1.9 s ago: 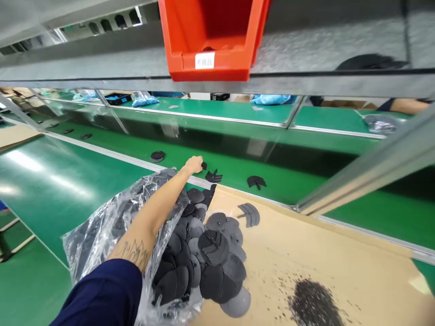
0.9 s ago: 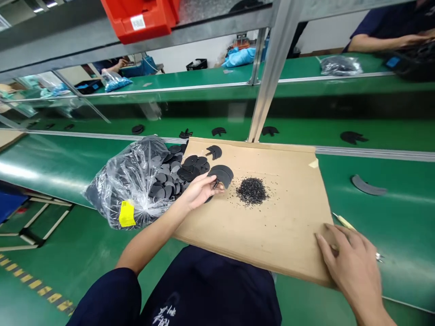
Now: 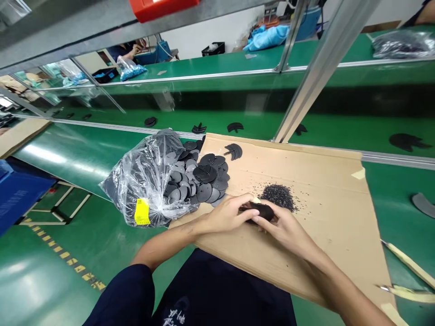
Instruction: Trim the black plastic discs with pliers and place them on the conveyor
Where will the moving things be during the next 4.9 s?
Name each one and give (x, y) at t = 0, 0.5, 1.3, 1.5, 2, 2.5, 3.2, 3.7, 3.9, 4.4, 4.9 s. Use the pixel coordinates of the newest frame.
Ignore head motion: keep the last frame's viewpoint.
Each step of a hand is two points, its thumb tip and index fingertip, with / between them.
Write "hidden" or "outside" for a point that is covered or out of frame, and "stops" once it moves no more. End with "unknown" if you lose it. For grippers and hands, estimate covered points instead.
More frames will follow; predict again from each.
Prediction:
black crescent plastic piece: (260, 211) (271, 202) (266, 206) (266, 206) (264, 211) (264, 214) (264, 220) (269, 214) (255, 209) (262, 215) (260, 211)
yellow-handled cutting pliers: (410, 276) (410, 276) (410, 276) (410, 276) (410, 276) (410, 276) (410, 276) (410, 276) (410, 276) (410, 276) outside
left hand: (258, 212)/(259, 209) (220, 184)/(225, 179) (256, 197)/(247, 201) (260, 200)/(257, 199) (267, 213)/(270, 203) (263, 212)/(271, 205) (263, 214)/(277, 210) (263, 214)/(275, 206) (259, 212)/(266, 202) (264, 216)/(268, 211) (266, 216)/(270, 209)
right hand: (251, 212)/(246, 200) (268, 196)/(258, 199) (265, 204)/(264, 204) (265, 204)/(267, 208) (268, 212)/(265, 209) (267, 214)/(261, 212) (268, 218)/(264, 219) (268, 213)/(264, 209) (318, 235)/(323, 228) unknown

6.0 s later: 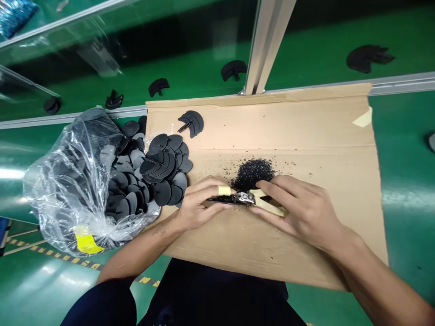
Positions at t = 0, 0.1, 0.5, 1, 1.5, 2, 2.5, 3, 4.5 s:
black crescent plastic piece: (226, 199) (226, 199) (226, 201) (225, 195) (241, 209) (239, 206) (241, 208) (241, 208) (271, 254)
yellow-handled cutting pliers: (261, 202) (260, 202) (258, 203) (270, 203) (265, 229) (268, 203) (267, 203) (275, 204) (301, 245)
left hand: (234, 206)/(236, 191) (235, 206)/(237, 192) (234, 208)/(237, 194) (231, 200)/(231, 189) (230, 201)/(248, 194) (236, 205)/(244, 194) (233, 202)/(246, 192) (234, 206)/(245, 194) (279, 293)/(274, 264)
right hand: (253, 201)/(258, 186) (253, 203)/(258, 186) (251, 205)/(256, 190) (264, 201)/(268, 186) (261, 215)/(256, 208) (264, 195)/(264, 186) (266, 194)/(266, 185) (275, 195)/(269, 192) (274, 255)/(255, 211)

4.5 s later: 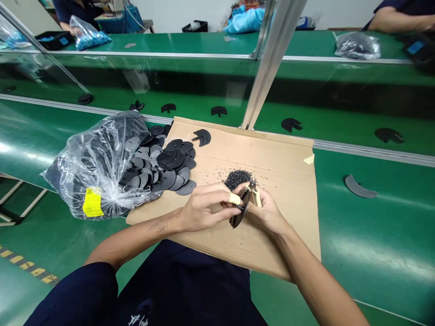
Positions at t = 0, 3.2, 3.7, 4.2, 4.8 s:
black crescent plastic piece: (241, 207) (117, 104) stops
yellow-handled cutting pliers: (255, 193) hidden hidden (305, 173) (282, 183)
black crescent plastic piece: (137, 106) (144, 101) (163, 107) (207, 121) (305, 153)
black crescent plastic piece: (168, 108) (168, 108) (166, 110) (203, 124) (290, 157)
left hand: (241, 212)/(241, 204) (147, 96)/(144, 95) (166, 102)/(160, 101) unknown

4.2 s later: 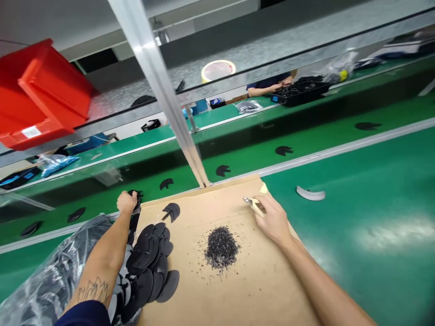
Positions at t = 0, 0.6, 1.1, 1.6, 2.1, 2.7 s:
yellow-handled cutting pliers: (256, 206) (240, 228) (238, 220) (239, 218) (240, 214) (233, 222)
black crescent plastic piece: (165, 194) (245, 190) stops
black crescent plastic piece: (165, 196) (239, 197) (230, 197) stops
black crescent plastic piece: (167, 184) (167, 184) (166, 181) (171, 194) (222, 200) (222, 200)
right hand: (258, 206)/(251, 200) (239, 223)/(232, 216) (238, 216)/(232, 210) (239, 215)/(233, 209) (242, 215)/(233, 206) (220, 221)/(220, 214)

